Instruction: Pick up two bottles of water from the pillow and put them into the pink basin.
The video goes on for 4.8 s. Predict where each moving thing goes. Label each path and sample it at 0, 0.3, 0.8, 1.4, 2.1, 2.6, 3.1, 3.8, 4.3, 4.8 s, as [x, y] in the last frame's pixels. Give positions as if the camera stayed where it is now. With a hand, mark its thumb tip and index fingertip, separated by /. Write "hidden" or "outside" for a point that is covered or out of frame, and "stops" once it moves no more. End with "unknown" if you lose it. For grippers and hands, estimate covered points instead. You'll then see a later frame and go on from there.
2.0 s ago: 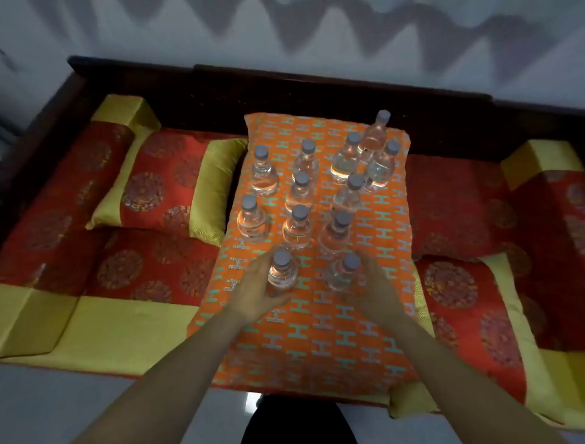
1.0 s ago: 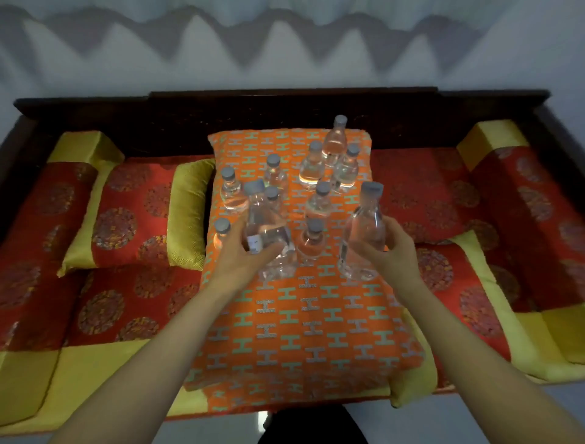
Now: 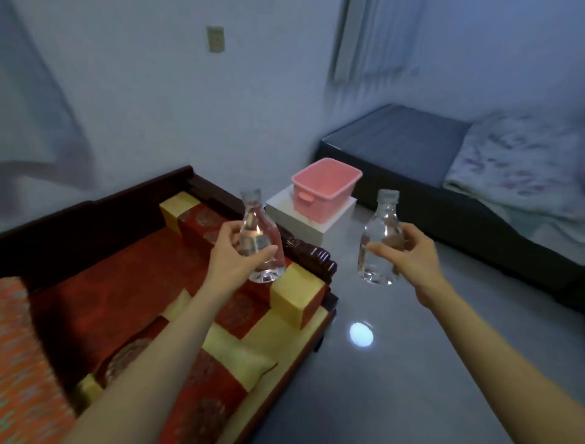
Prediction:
clear water bottle with grey cap: [260, 240] [329, 205] [364, 165] [363, 146] [330, 162] [324, 175] [324, 173] [326, 171] [335, 148] hidden
clear water bottle with grey cap: [381, 240] [419, 216] [422, 174] [396, 142] [343, 155] [332, 179] [330, 175] [329, 167] [340, 143] hidden
left hand: [276, 252]/[251, 227] [336, 218]/[316, 199] [367, 179]/[355, 164] [365, 159]/[351, 150] [337, 172]/[323, 169] [327, 180]/[318, 177] [327, 181]/[319, 176] [328, 177]/[323, 175] [318, 144]/[304, 141] [327, 172]/[310, 161]
right hand: [366, 246]/[383, 233] [409, 218]/[418, 208] [415, 175]/[424, 168] [391, 145]/[393, 141] [341, 161]/[340, 156] [330, 182]/[329, 178] [336, 177]/[332, 175] [332, 169]/[325, 169] [321, 136]/[317, 132] [318, 146]/[301, 136]

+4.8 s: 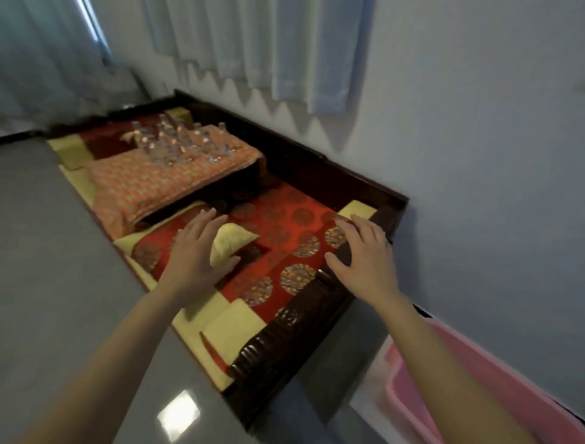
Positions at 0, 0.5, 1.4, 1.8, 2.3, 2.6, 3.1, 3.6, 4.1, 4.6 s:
clear water bottle with grey cap: hidden [138, 137] [138, 137] [138, 137] [138, 137] [138, 137] [137, 137] [124, 118] [124, 103] [103, 123]
clear water bottle with grey cap: hidden [155, 153] [155, 153] [155, 153] [155, 153] [155, 153] [154, 154] [147, 141] [129, 132] [53, 174]
left hand: [238, 255]/[227, 214] outside outside [30, 136]/[31, 123] [100, 125]/[106, 116] [117, 132]/[127, 124] [131, 142]/[141, 134] [118, 119]/[129, 117] [116, 106]/[127, 102] [88, 129]/[108, 125]
right hand: [326, 251]/[337, 219] [113, 248]/[115, 214] [62, 156]/[68, 141] [85, 146]/[93, 133] [127, 138]/[145, 132] [134, 146]/[156, 142] [139, 148]/[156, 146] [134, 134]/[147, 134] [114, 123]/[128, 124] [46, 159]/[44, 159]

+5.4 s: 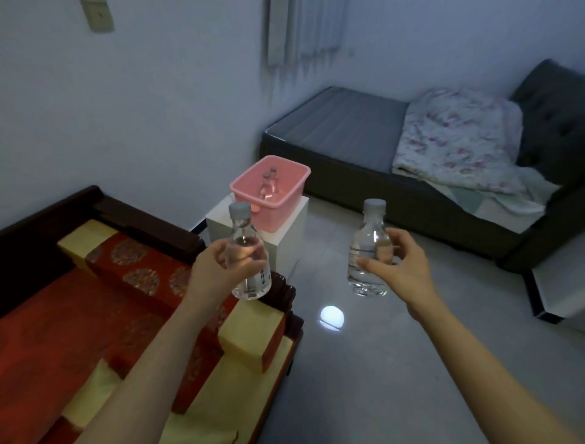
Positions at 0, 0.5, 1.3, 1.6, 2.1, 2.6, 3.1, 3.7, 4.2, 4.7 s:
clear water bottle with grey cap: [247, 254] [291, 195] [287, 160] [270, 158] [263, 188] [261, 201] [258, 200] stops
clear water bottle with grey cap: [370, 251] [378, 183] [335, 131] [307, 129] [286, 166] [282, 180] [282, 178] [283, 176] [288, 162] hidden
left hand: [262, 268]/[248, 247] [306, 198]/[293, 184] [304, 150]/[285, 150] [285, 150]/[269, 146] [276, 179]/[261, 176] [269, 192]/[257, 187] [267, 188]/[253, 187] [263, 184]/[259, 181] [263, 168]/[251, 163] [252, 163]/[231, 159]
right hand: [356, 264]/[375, 234] [368, 189]/[382, 170] [331, 138]/[333, 124] [305, 138]/[305, 124] [282, 170]/[285, 166] [281, 186]/[282, 178] [284, 179]/[280, 176] [286, 175]/[284, 173] [277, 154]/[273, 151] [255, 126]/[240, 121]

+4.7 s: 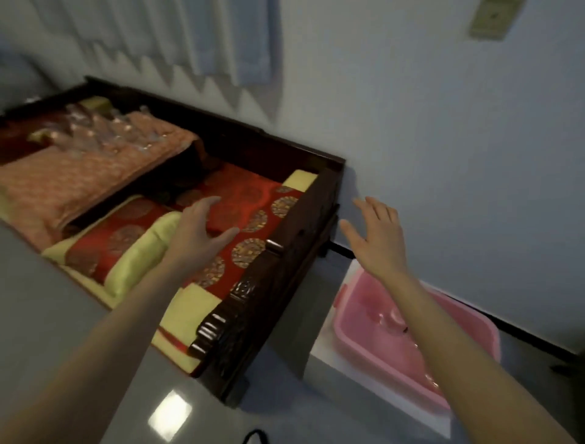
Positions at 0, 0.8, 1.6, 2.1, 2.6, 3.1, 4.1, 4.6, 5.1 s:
clear water bottle with grey cap: hidden [57, 145] [57, 145] [57, 145] [57, 145] [57, 146] [4, 99] outside outside
clear water bottle with grey cap: hidden [96, 143] [96, 143] [96, 143] [96, 143] [96, 146] [38, 114] outside outside
left hand: [237, 228]/[220, 196] outside outside outside outside [47, 146]/[57, 135] outside outside outside
right hand: [344, 219]/[354, 199] outside outside outside [36, 145]/[57, 132] [71, 141]/[91, 136] [5, 102]/[27, 101] outside outside

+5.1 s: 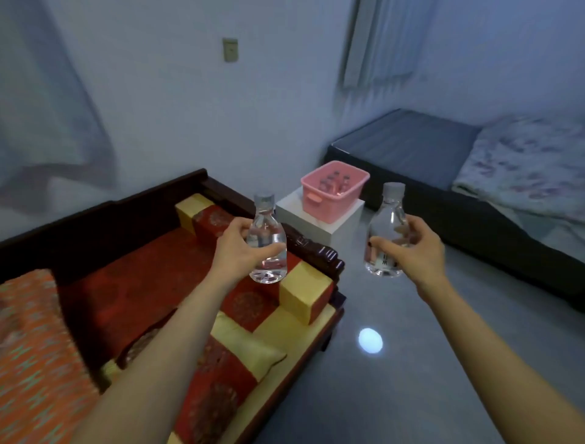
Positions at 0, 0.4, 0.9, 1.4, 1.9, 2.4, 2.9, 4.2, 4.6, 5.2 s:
clear water bottle with grey cap: [267, 241] [350, 219] [386, 181] [377, 162] [343, 163] [327, 185] [319, 194] [322, 178] [330, 165] hidden
clear water bottle with grey cap: [387, 233] [440, 220] [449, 184] [421, 154] [371, 154] [346, 177] [339, 190] [343, 169] [349, 162] hidden
left hand: [284, 247]/[260, 229] [363, 224]/[344, 211] [396, 183]/[378, 178] [385, 163]/[367, 164] [350, 167]/[337, 165] [333, 184]/[324, 184] [326, 193]/[315, 193] [323, 178]/[317, 179] [310, 157]/[305, 159] [311, 197]/[298, 202]
right hand: [371, 240]/[393, 218] [428, 226]/[440, 216] [439, 189]/[450, 180] [414, 161]/[417, 153] [367, 163]/[366, 156] [343, 184]/[342, 177] [342, 196]/[334, 190] [340, 171]/[336, 171] [331, 147]/[328, 147] [305, 176]/[291, 168]

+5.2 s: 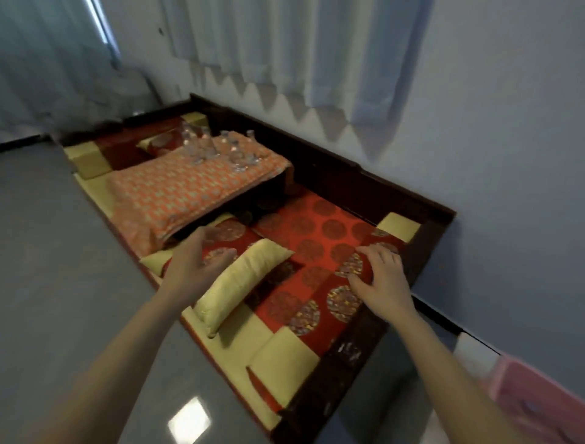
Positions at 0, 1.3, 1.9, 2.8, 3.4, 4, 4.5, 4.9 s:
clear water bottle with grey cap: [189, 137] [189, 137] [189, 137] [186, 142] [167, 132] [166, 135] [132, 181] [136, 242]
clear water bottle with grey cap: [195, 149] [195, 149] [195, 149] [186, 157] [177, 143] [150, 145] [75, 219] [38, 325]
left hand: [235, 251]/[222, 234] outside [93, 134]/[98, 137] [177, 142]/[188, 137] [162, 126]/[167, 130] [159, 126]/[163, 134] [115, 174]/[132, 179] [108, 233]/[140, 245]
right hand: [349, 273]/[357, 247] [89, 167]/[96, 152] [149, 151]/[159, 149] [173, 157]/[188, 150] [165, 139]/[177, 140] [141, 139]/[151, 144] [70, 208]/[81, 215] [37, 303]/[40, 327]

